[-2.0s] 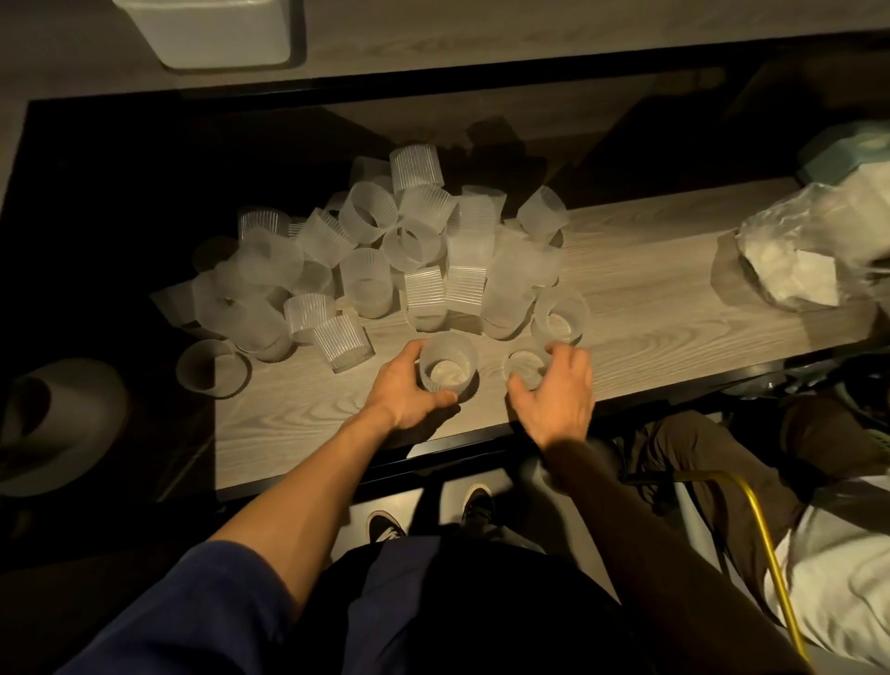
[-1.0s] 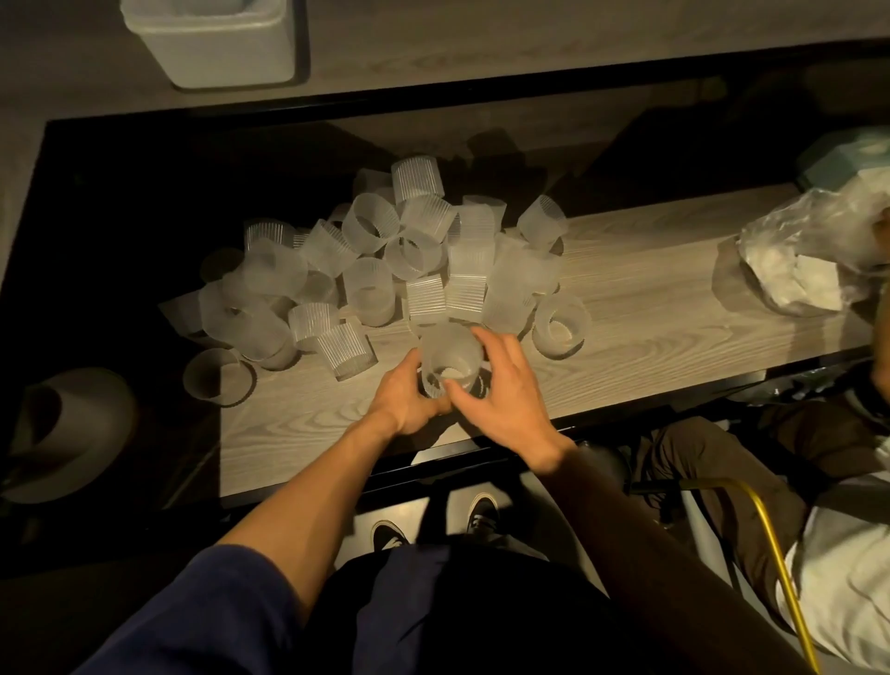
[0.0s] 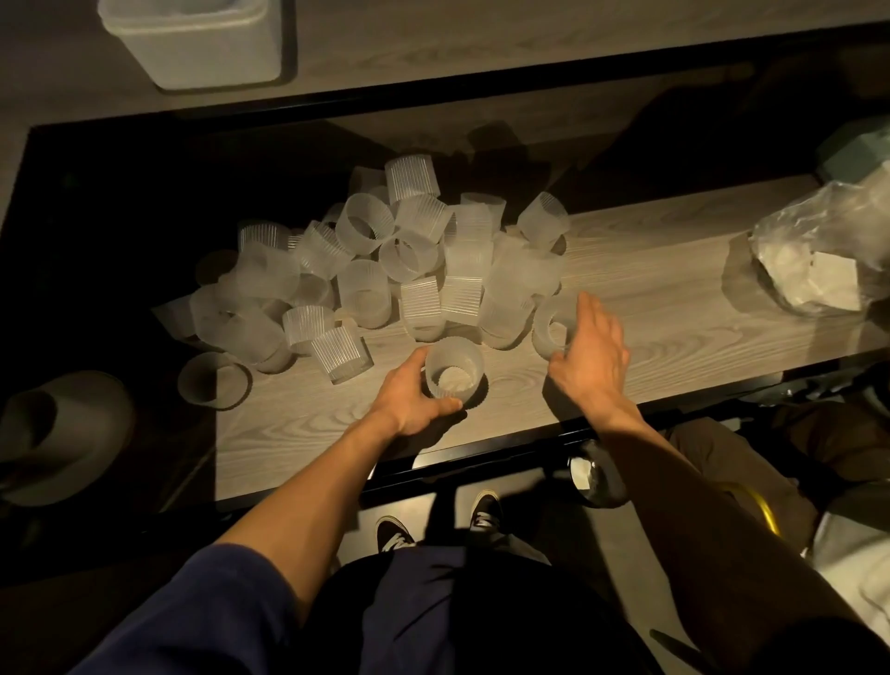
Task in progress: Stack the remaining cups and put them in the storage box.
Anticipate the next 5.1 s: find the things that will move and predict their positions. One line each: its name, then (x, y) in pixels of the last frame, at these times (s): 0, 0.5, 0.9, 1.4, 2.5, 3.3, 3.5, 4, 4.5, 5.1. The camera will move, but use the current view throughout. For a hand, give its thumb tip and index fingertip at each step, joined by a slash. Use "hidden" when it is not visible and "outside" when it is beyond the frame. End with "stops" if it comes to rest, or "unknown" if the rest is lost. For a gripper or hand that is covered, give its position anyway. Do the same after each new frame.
translucent plastic cup: (556, 324) (505, 301) (454, 361) hidden hidden hidden hidden hidden hidden hidden
translucent plastic cup: hidden hidden (559, 337) (556, 341) (555, 323) (454, 361) hidden hidden hidden hidden
translucent plastic cup: (509, 296) (509, 296) (509, 296) (509, 296) (509, 296) (509, 296) (512, 292) (521, 274) (487, 287) (455, 359)
right hand: (558, 361)/(585, 292) (486, 326)/(537, 275) (444, 389)/(470, 327) (537, 355)/(565, 321) (538, 334)/(583, 314) (446, 388)/(466, 323) (492, 311)/(535, 286) (499, 279)/(547, 261) (477, 305)/(514, 255) (457, 396)/(466, 330)

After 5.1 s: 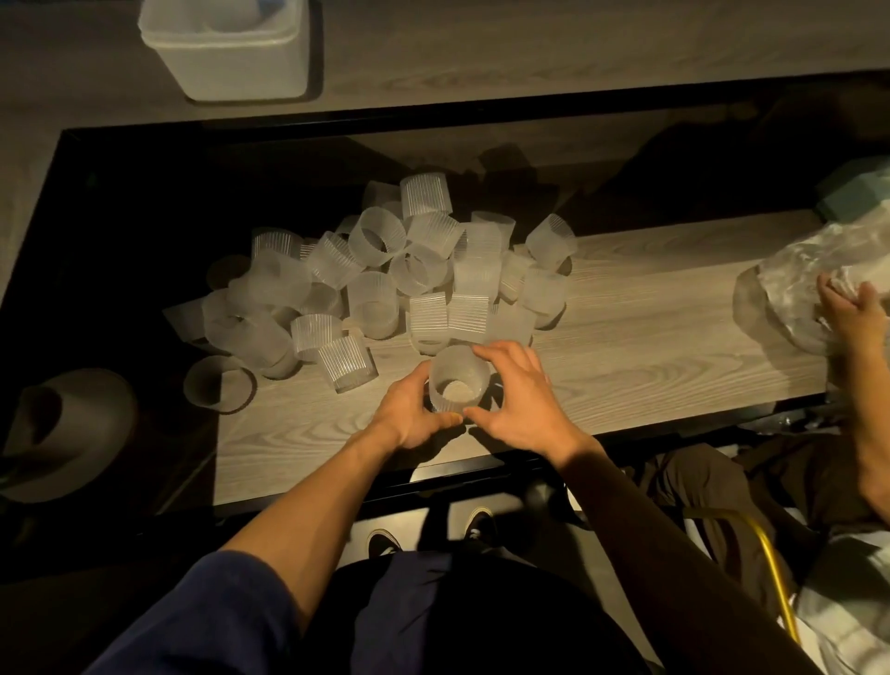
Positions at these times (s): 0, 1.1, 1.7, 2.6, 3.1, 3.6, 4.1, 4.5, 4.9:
translucent plastic cup: (510, 326) (513, 327) (540, 306) (461, 372) hidden hidden hidden hidden hidden
translucent plastic cup: hidden hidden (524, 340) (524, 340) (524, 347) (551, 310) (462, 366) hidden hidden
ribbed translucent plastic cup: (469, 317) (469, 317) (469, 317) (469, 317) (469, 317) (469, 317) (469, 317) (469, 317) (487, 359)
left hand: (464, 420)/(445, 362) (459, 418)/(439, 363) (459, 420)/(441, 364) (465, 421)/(443, 360) (459, 419)/(440, 363) (458, 420)/(442, 364) (458, 420)/(440, 369) (455, 421)/(434, 362) (444, 420)/(424, 365)
right hand: (462, 410)/(473, 345) (505, 332)/(532, 312) (529, 328)/(573, 301) (461, 414)/(473, 338) (504, 372)/(528, 356) (527, 325)/(579, 298) (455, 392)/(462, 330) (474, 396)/(491, 313) (489, 391)/(487, 329)

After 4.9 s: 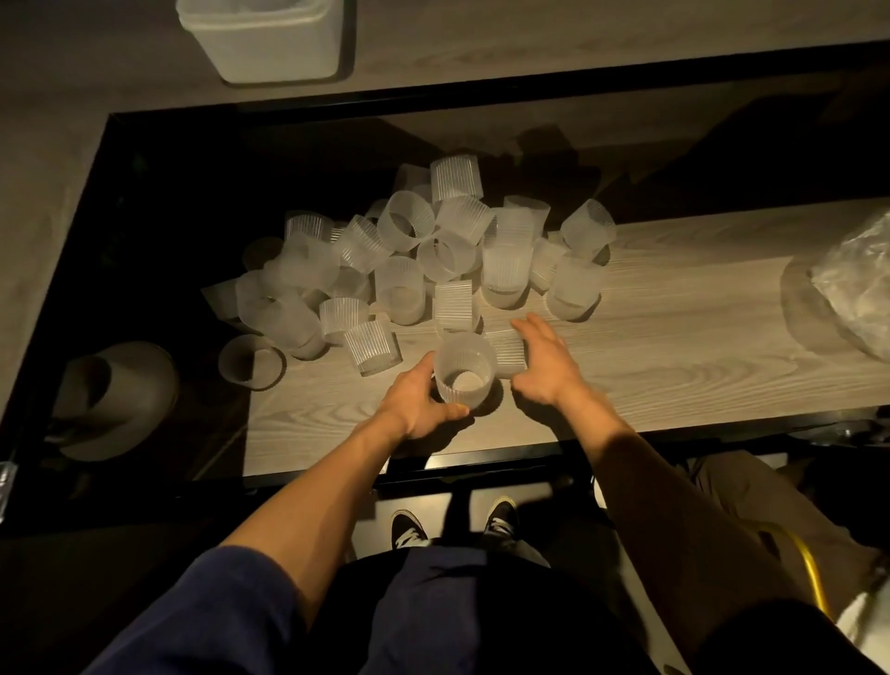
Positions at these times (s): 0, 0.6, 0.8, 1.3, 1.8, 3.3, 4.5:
stack of translucent plastic cups: (464, 369) (461, 371) (457, 376) (450, 369) (424, 362) stops
ribbed translucent plastic cup: (505, 351) (474, 329) (440, 351) (415, 351) hidden hidden hidden
ribbed translucent plastic cup: (453, 303) (453, 303) (453, 303) (453, 303) (453, 305) (467, 309) (426, 316)
left hand: (465, 409)/(448, 353) (466, 408)/(449, 351) (464, 407)/(451, 354) (454, 404)/(440, 355) (430, 401)/(406, 352) stops
right hand: (513, 382)/(514, 319) (474, 348)/(485, 284) (451, 370)/(451, 300) (422, 379)/(429, 308) (459, 338)/(460, 276) (457, 311)/(472, 289) (412, 345)/(435, 280)

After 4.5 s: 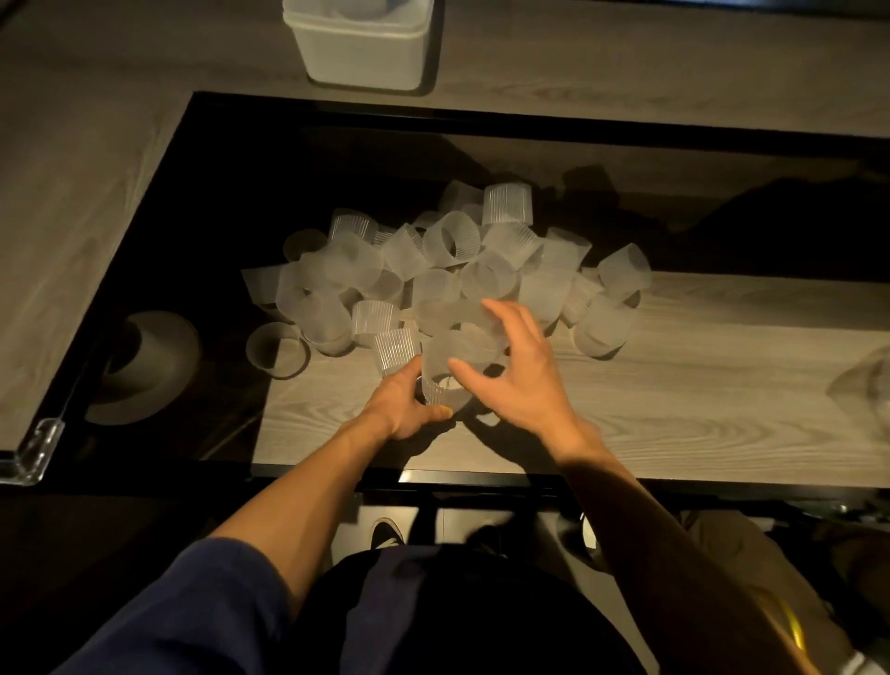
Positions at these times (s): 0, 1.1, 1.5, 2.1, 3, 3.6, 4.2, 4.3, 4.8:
stack of translucent plastic cups: (449, 376) (463, 379) (466, 383) (451, 391) (452, 380) (455, 367) stops
ribbed translucent plastic cup: (396, 351) (384, 349) (407, 367) (462, 339) (457, 351) hidden hidden hidden hidden
ribbed translucent plastic cup: (374, 322) (374, 322) (374, 322) (374, 322) (374, 322) (381, 315) (404, 342) (411, 352) (406, 302)
left hand: (450, 412)/(438, 360) (401, 343)/(359, 356) (412, 355)/(387, 357) (446, 368)/(454, 315) (462, 393)/(455, 317) (396, 313)/(377, 295) (402, 338)/(376, 326) (406, 347)/(375, 325) (399, 300)/(373, 287)
right hand: (453, 360)/(484, 300) (451, 406)/(477, 340) (455, 413)/(483, 346) (443, 400)/(476, 335) (442, 393)/(472, 329) stops

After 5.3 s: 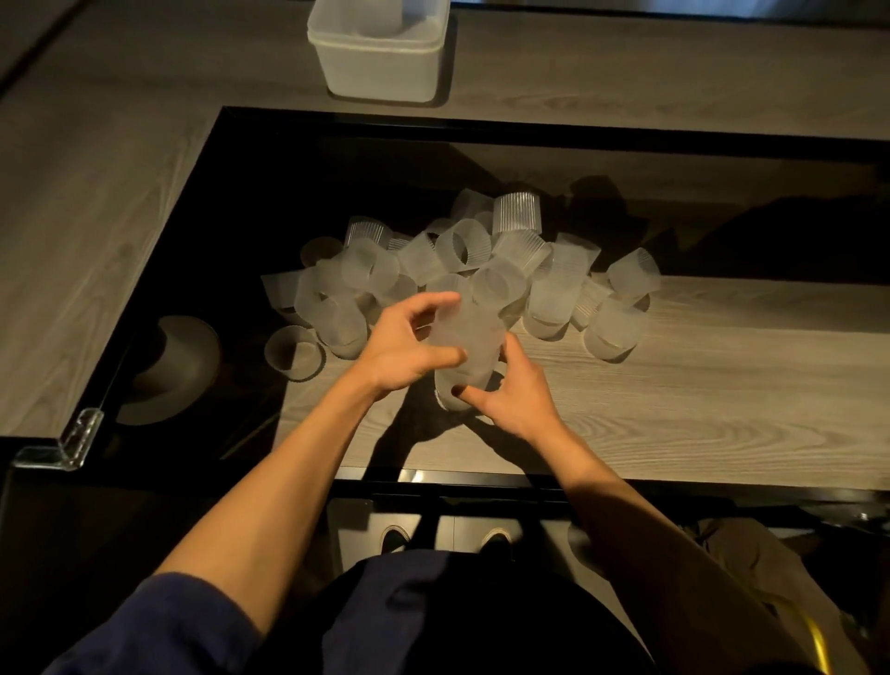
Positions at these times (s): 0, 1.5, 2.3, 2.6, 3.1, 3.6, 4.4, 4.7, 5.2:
stack of translucent plastic cups: (462, 381) (515, 330) (516, 322) (516, 323) (509, 343) (511, 350) (511, 345) (523, 331) (536, 330)
ribbed translucent plastic cup: (516, 214) (521, 209) (526, 189) (531, 193) (516, 288) (523, 309) (522, 313) hidden hidden
left hand: (460, 358)/(456, 300) (535, 208)/(491, 194) (538, 197)/(500, 181) (534, 193)/(525, 162) (534, 303)/(539, 254) (535, 322)/(537, 269) (555, 315)/(545, 271) (531, 256)/(502, 221) (532, 257)/(509, 199)
right hand: (457, 390)/(483, 332) (499, 357)/(531, 307) (502, 348)/(534, 302) (501, 348)/(535, 299) (499, 358)/(531, 310) (501, 366)/(532, 317) (498, 361)/(530, 315) (506, 357)/(541, 308) (521, 357)/(554, 306)

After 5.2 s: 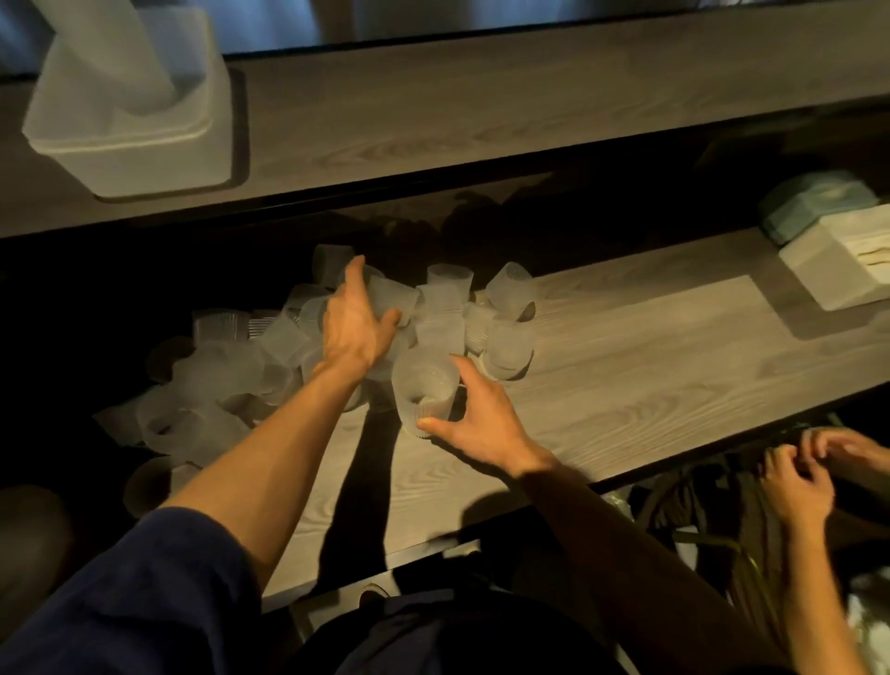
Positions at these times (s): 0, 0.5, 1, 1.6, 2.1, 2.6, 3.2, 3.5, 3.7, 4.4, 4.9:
stack of translucent plastic cups: (424, 388) (425, 392) (424, 414) (427, 407) (439, 397) (438, 398) (420, 428) (421, 430) (419, 432) (418, 426) (398, 425)
translucent plastic cup: (391, 299) (415, 315) (419, 370) (425, 384) hidden hidden hidden hidden hidden hidden hidden
translucent plastic cup: (377, 342) (377, 342) (377, 342) (377, 342) (383, 347) (388, 351) (422, 370) (425, 388) (425, 389) (415, 404) hidden
left hand: (400, 311)/(358, 257) (401, 337)/(387, 288) (413, 400)/(403, 337) (430, 391)/(414, 338) (399, 351)/(359, 337) (398, 351)/(357, 332) (406, 415)/(405, 349) (407, 429)/(406, 368) (405, 429)/(401, 370) (422, 437)/(407, 368) (252, 390)/(175, 365)
right hand: (416, 423)/(436, 358) (415, 422)/(438, 361) (412, 428)/(438, 364) (417, 430)/(440, 367) (427, 431)/(451, 368) (428, 433)/(452, 368) (410, 451)/(435, 385) (409, 451)/(436, 387) (410, 451)/(438, 387) (407, 453)/(431, 386) (390, 465)/(412, 395)

